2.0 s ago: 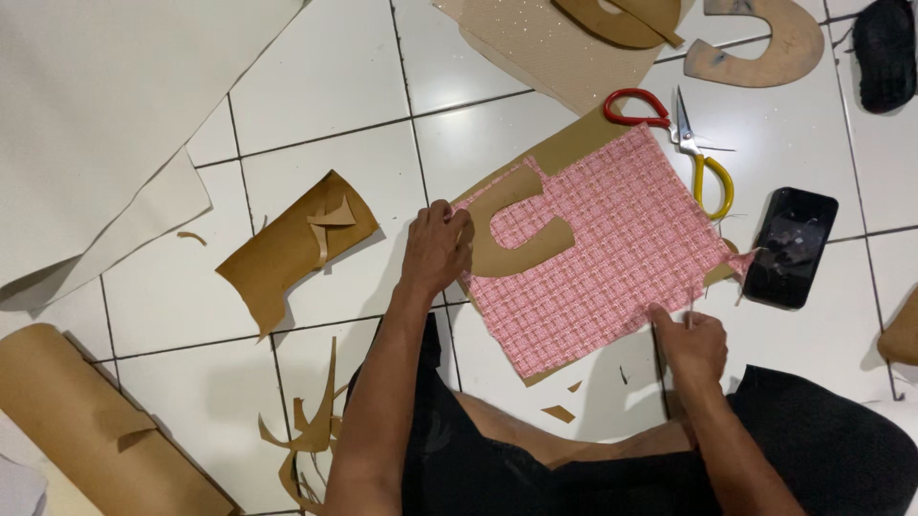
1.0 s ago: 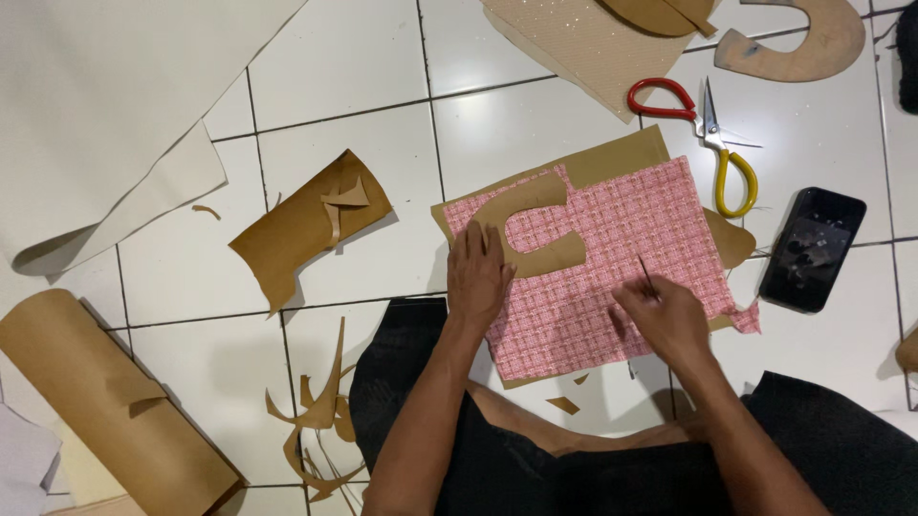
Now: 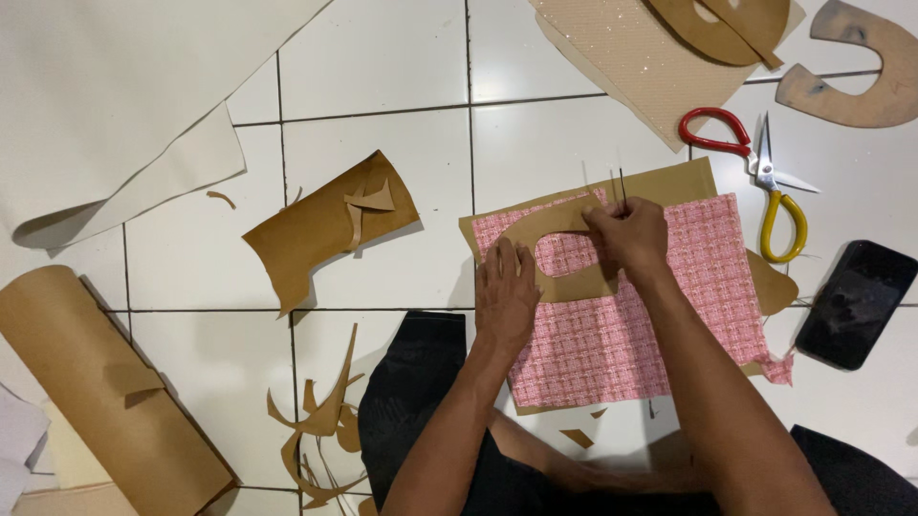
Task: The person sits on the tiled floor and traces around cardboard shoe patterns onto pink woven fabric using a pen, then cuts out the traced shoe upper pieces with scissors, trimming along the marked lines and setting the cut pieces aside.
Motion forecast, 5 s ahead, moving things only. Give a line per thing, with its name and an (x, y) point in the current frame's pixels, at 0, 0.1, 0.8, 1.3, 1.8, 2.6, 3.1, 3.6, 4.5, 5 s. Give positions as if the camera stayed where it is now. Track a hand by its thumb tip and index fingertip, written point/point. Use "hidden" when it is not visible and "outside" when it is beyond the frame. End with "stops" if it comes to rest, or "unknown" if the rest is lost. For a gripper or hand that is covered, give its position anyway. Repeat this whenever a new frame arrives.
thin pen: (622, 192) (611, 189) (572, 222) (586, 217) (594, 186) (506, 220) (560, 194) (607, 185) (643, 231) (633, 225)
left hand: (539, 288)/(522, 245) (538, 288)/(522, 246) (553, 314)/(542, 263) (538, 269)/(546, 215) (548, 298)/(555, 221) (554, 292)/(547, 257) (546, 294)/(547, 230) (549, 286)/(567, 219) stops
right hand: (588, 211)/(603, 226) (586, 211)/(604, 222) (589, 230)/(586, 214) (598, 226)/(598, 213) (576, 188)/(570, 196) (487, 234)/(489, 233) (545, 211)/(543, 208) (593, 192)/(594, 193) (612, 230)/(614, 219) (603, 231)/(605, 222)

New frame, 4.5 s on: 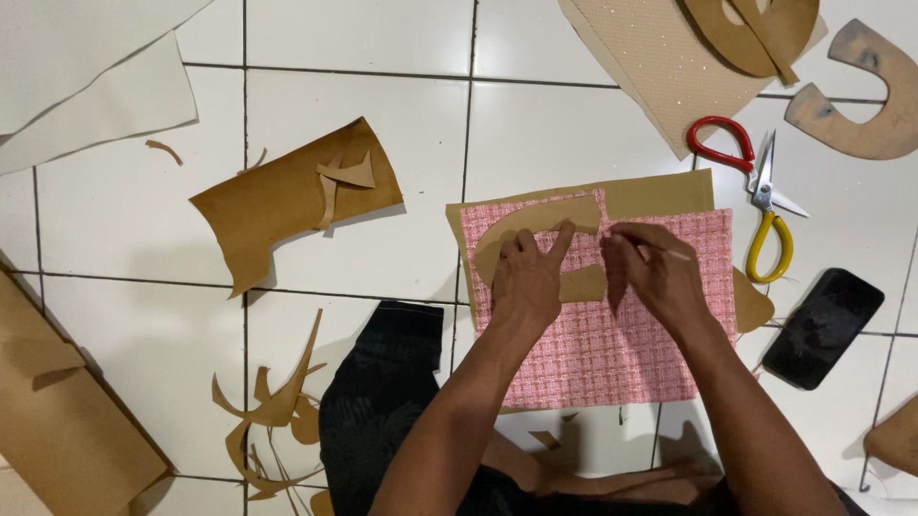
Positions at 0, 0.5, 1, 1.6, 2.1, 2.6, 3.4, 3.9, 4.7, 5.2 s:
thin pen: (648, 245) (636, 236) (631, 206) (605, 214) (626, 306) (524, 284) (519, 301) (515, 312) (658, 274) (686, 199)
left hand: (541, 289)/(566, 221) (539, 290)/(567, 221) (538, 283)/(579, 223) (541, 296)/(548, 234) (524, 292)/(526, 230) (548, 232)/(556, 226) (542, 241)/(556, 226) (543, 237)/(552, 231) (519, 263)/(547, 215) (526, 267)/(565, 208)
right hand: (616, 240)/(619, 228) (605, 239)/(606, 229) (604, 206)/(602, 198) (571, 219)/(567, 213) (596, 287)/(593, 282) (480, 275)/(488, 272) (476, 286)/(476, 277) (497, 306)/(498, 290) (619, 264)/(626, 258) (656, 192)/(664, 188)

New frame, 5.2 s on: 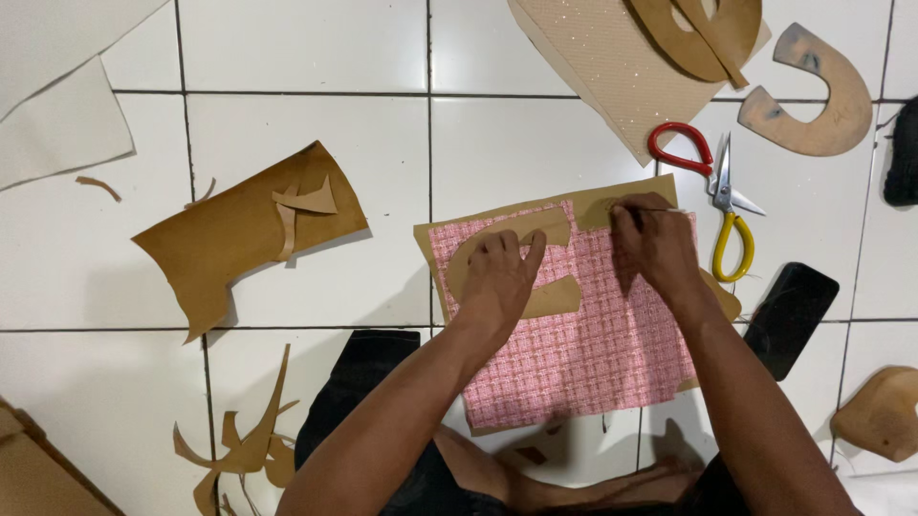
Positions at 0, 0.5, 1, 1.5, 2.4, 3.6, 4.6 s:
thin pen: (653, 209) (520, 326) (490, 330) (547, 337) (559, 339) (611, 321) (616, 303)
left hand: (500, 287)/(535, 225) (506, 266)/(551, 223) (502, 274)/(544, 226) (494, 280)/(535, 230) (504, 300)/(534, 235) (524, 300)/(533, 239) (545, 304)/(531, 236)
right hand: (623, 205)/(630, 199) (481, 319)/(483, 309) (456, 330)/(452, 311) (517, 333)/(517, 323) (533, 330)/(533, 322) (583, 320)/(583, 311) (582, 290)/(581, 277)

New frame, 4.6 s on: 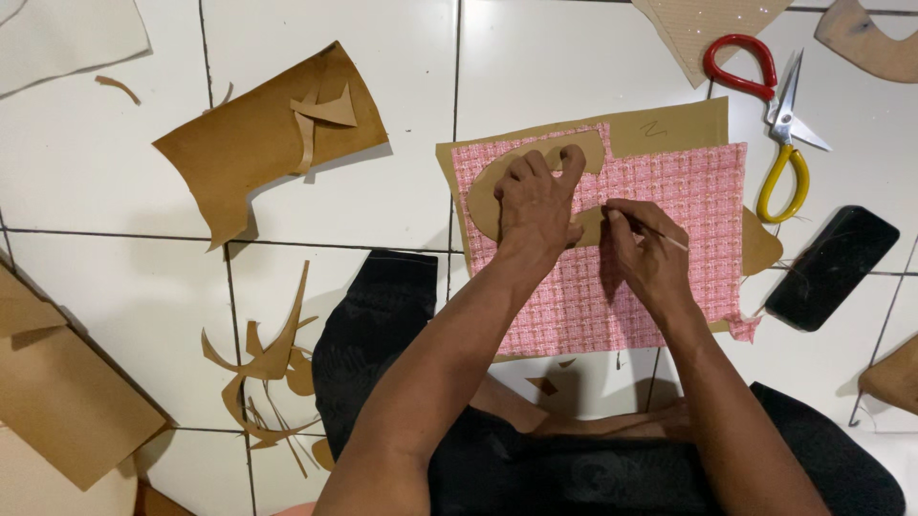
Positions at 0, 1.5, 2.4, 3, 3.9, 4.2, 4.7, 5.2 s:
thin pen: (647, 229) (605, 224) (517, 143) (626, 127) (643, 169) (635, 172) (582, 156) (539, 196)
left hand: (570, 230)/(561, 154) (545, 235)/(528, 191) (536, 245)/(524, 203) (523, 224)/(531, 158) (518, 213)/(551, 156) (525, 226)/(542, 155) (517, 230)/(526, 155) (516, 235)/(504, 152)
right hand: (611, 214)/(612, 201) (570, 222)/(567, 212) (497, 154)/(495, 148) (609, 130)/(610, 125) (616, 167)/(611, 162) (609, 172)/(606, 169) (561, 161)/(570, 178) (523, 202)/(520, 203)

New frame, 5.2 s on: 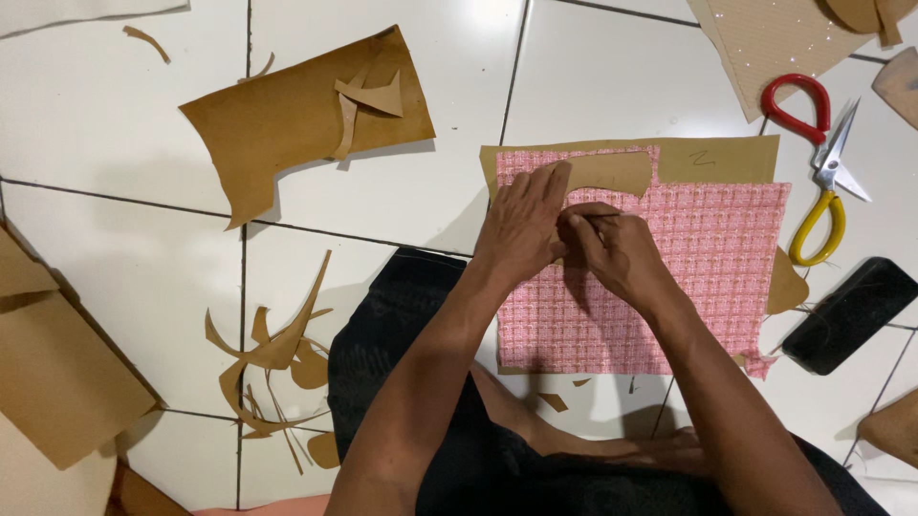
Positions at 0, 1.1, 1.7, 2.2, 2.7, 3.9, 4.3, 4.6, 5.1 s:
thin pen: (591, 215) (636, 225) (680, 222) (681, 269) (695, 221) (726, 182) (700, 200) (709, 200) (687, 195)
left hand: (559, 251)/(561, 165) (578, 252)/(573, 166) (579, 251)/(578, 165) (596, 256)/(583, 163) (567, 248)/(584, 168) (559, 237)/(590, 164) (560, 228)/(602, 166) (555, 214)/(618, 160) (550, 196)/(618, 157)
right hand: (576, 219)/(568, 220) (618, 230)/(617, 259) (665, 230)/(655, 260) (660, 253)/(654, 244) (674, 219)/(668, 213) (709, 173)/(695, 168) (685, 167)/(670, 160) (686, 186)/(675, 185) (663, 196)/(659, 189)

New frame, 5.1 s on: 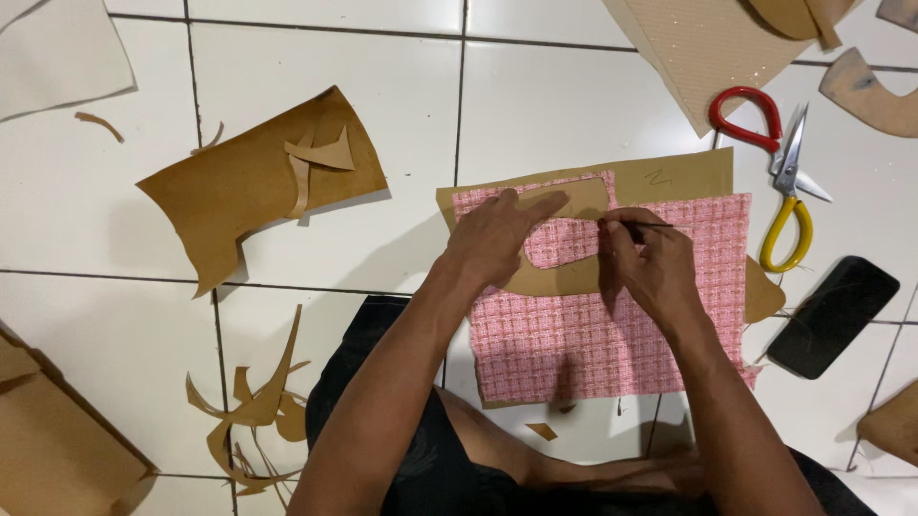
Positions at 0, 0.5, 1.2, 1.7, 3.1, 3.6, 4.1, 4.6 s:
thin pen: (638, 224) (604, 223) (596, 234) (574, 264) (664, 272) (651, 320) (642, 283) (576, 205)
left hand: (504, 236)/(565, 193) (501, 231)/(554, 191) (501, 247)/(549, 187) (510, 238)/(551, 185) (570, 292)/(557, 193) (571, 286)/(558, 191) (577, 292)/(556, 192) (523, 270)/(564, 209)
right hand: (614, 227)/(611, 219) (576, 223)/(578, 215) (561, 225)/(558, 213) (546, 270)/(540, 265) (625, 268)/(618, 255) (619, 310)/(615, 298) (618, 271)/(602, 272) (603, 219)/(606, 208)

